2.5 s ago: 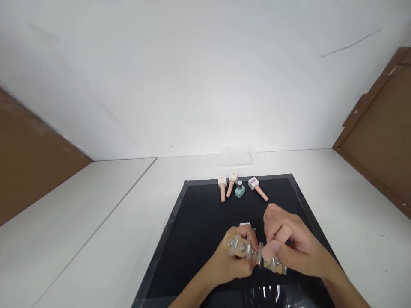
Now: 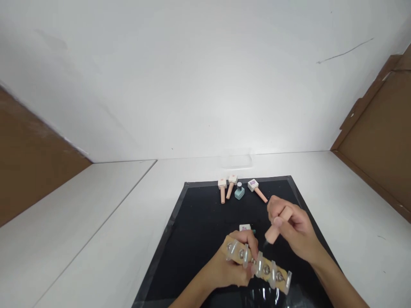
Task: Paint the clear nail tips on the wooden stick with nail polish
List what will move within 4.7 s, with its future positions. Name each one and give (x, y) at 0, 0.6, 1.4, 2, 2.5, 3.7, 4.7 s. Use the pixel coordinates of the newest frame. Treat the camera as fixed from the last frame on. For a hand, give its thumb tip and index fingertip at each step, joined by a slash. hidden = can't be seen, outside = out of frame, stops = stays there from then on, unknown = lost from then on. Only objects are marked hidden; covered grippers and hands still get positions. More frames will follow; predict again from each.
wooden stick with clear nail tips: (257, 264) (254, 255) (263, 234) (281, 261) (285, 275) stops
pink nail polish brush cap: (279, 225) (278, 217) (299, 222) (311, 250) (336, 235) (276, 237) (258, 241)
white square polish bottle with purple label: (245, 228) hidden hidden (247, 235) (244, 235) (238, 229) (235, 226)
left hand: (261, 274)/(249, 262) (254, 255)/(248, 248) (268, 248)/(262, 230) (247, 242)/(249, 233) (250, 240)/(249, 221) (240, 232)/(244, 209) (239, 234)/(241, 206)
right hand: (276, 218)/(279, 233) (278, 210)/(276, 222) (286, 241)/(291, 223) (301, 270)/(302, 257) (332, 238)/(316, 238) (276, 236)/(269, 242) (257, 229)/(254, 236)

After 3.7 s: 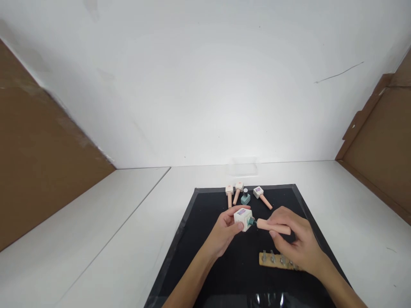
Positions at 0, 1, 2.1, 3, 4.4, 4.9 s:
pink nail polish brush cap: (274, 227) (259, 233) (263, 229) hidden (254, 236) (256, 232)
white square polish bottle with purple label: (243, 220) (241, 218) (246, 217) (248, 245) (238, 220) (240, 220)
left hand: (245, 224)/(249, 208) (244, 225)/(246, 206) (250, 227)/(246, 208) (248, 275)/(255, 233) (241, 233)/(236, 217) (242, 232)/(236, 218)
right hand: (274, 227)/(267, 229) (258, 221)/(257, 230) (256, 230)/(255, 226) (241, 265)/(243, 276) (251, 235)/(253, 241) (257, 239)/(248, 233)

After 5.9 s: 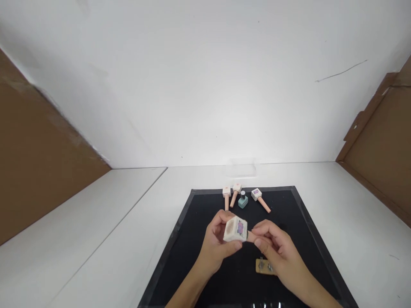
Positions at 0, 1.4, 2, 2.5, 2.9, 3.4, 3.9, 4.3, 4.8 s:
wooden stick with clear nail tips: (270, 268) (270, 268) (266, 237) (260, 241) (251, 239) (241, 247) (245, 251) (245, 253) (245, 256)
pink nail polish brush cap: (256, 239) (292, 242) (307, 201) (278, 212) (275, 217) (286, 215) (279, 242) (282, 240) (278, 244)
left hand: (239, 240)/(231, 225) (255, 289)/(259, 266) (254, 247)/(241, 235) (255, 246)/(241, 235) (258, 243)/(250, 233) (261, 253)/(255, 249) (264, 267)/(256, 261) (263, 268)/(255, 263) (262, 274)/(252, 266)
right hand: (256, 236)/(255, 244) (289, 249)/(299, 244) (303, 196)/(302, 199) (278, 206)/(277, 212) (273, 213)/(272, 216) (278, 215)/(281, 214) (279, 234)/(275, 245) (280, 234)/(275, 243) (277, 242)/(276, 252)

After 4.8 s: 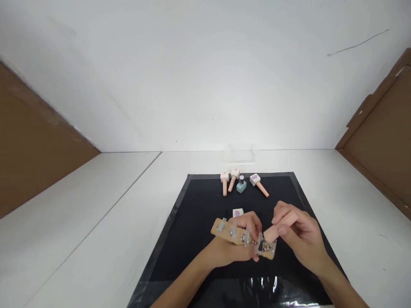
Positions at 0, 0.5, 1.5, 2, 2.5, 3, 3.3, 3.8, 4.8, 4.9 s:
wooden stick with clear nail tips: (245, 238) (246, 238) (249, 242) (251, 241) (250, 243) (249, 245) (250, 245) (249, 247) (244, 248) (244, 247)
pink nail polish brush cap: (281, 227) (288, 225) (283, 226) (286, 229) (285, 234) (279, 238) (282, 226) (284, 223) (288, 222) (286, 233)
left hand: (262, 256)/(250, 248) (262, 256)/(253, 248) (263, 255)/(256, 251) (263, 252)/(255, 250) (262, 253)/(253, 250) (264, 254)/(252, 251) (264, 258)/(255, 252) (264, 260)/(256, 254) (261, 260)/(251, 258) (261, 261)/(249, 257)
right hand: (281, 225)/(278, 235) (278, 223)/(280, 232) (272, 222)/(284, 240) (273, 223)/(284, 239) (269, 227)/(282, 243) (267, 229)/(280, 246) (272, 219)/(281, 236) (274, 216)/(284, 235) (282, 219)/(281, 228) (282, 227)/(279, 234)

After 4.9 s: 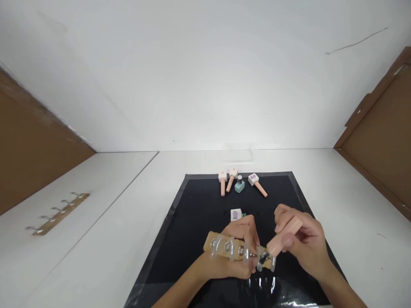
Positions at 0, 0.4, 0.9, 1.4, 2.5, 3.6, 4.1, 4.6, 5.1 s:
wooden stick with clear nail tips: (241, 252) (240, 249) (240, 246) (243, 243) (242, 243) (241, 246) (240, 248) (244, 252) (250, 252)
pink nail polish brush cap: (284, 236) (283, 234) (289, 228) (285, 236) (288, 240) (290, 234) (281, 228) (283, 239) (287, 229)
left hand: (259, 264)/(247, 261) (262, 267)/(241, 257) (260, 264)/(242, 253) (262, 262)/(244, 250) (264, 261)/(243, 250) (261, 266)/(240, 252) (258, 268)/(241, 255) (259, 272)/(244, 259) (261, 267)/(250, 258)
right hand: (281, 231)/(277, 237) (282, 232)/(277, 233) (284, 228)/(280, 232) (285, 246)/(278, 241) (287, 242)/(278, 240) (285, 238)/(277, 236) (279, 228)/(276, 235) stops

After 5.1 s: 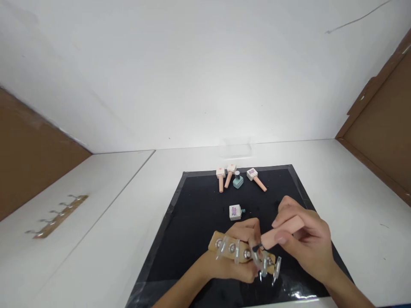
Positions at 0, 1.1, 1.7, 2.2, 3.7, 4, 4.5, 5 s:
wooden stick with clear nail tips: (245, 253) (229, 217) (216, 228) (215, 231) (246, 248) (247, 250) (240, 243) (229, 218)
pink nail polish brush cap: (282, 232) (267, 196) (264, 205) (282, 186) (279, 231) (280, 218) (284, 195) (264, 199)
left hand: (257, 269)/(244, 260) (240, 217)/(233, 212) (219, 224)/(222, 227) (223, 229)/(222, 233) (259, 255)/(253, 252) (258, 258)/(252, 255) (250, 249)/(242, 247) (232, 218)/(232, 212)
right hand: (270, 235)/(270, 244) (251, 224)/(261, 196) (246, 231)/(259, 208) (275, 203)/(273, 188) (265, 233)/(263, 240) (271, 221)/(269, 233) (282, 196)/(272, 200) (253, 224)/(258, 197)

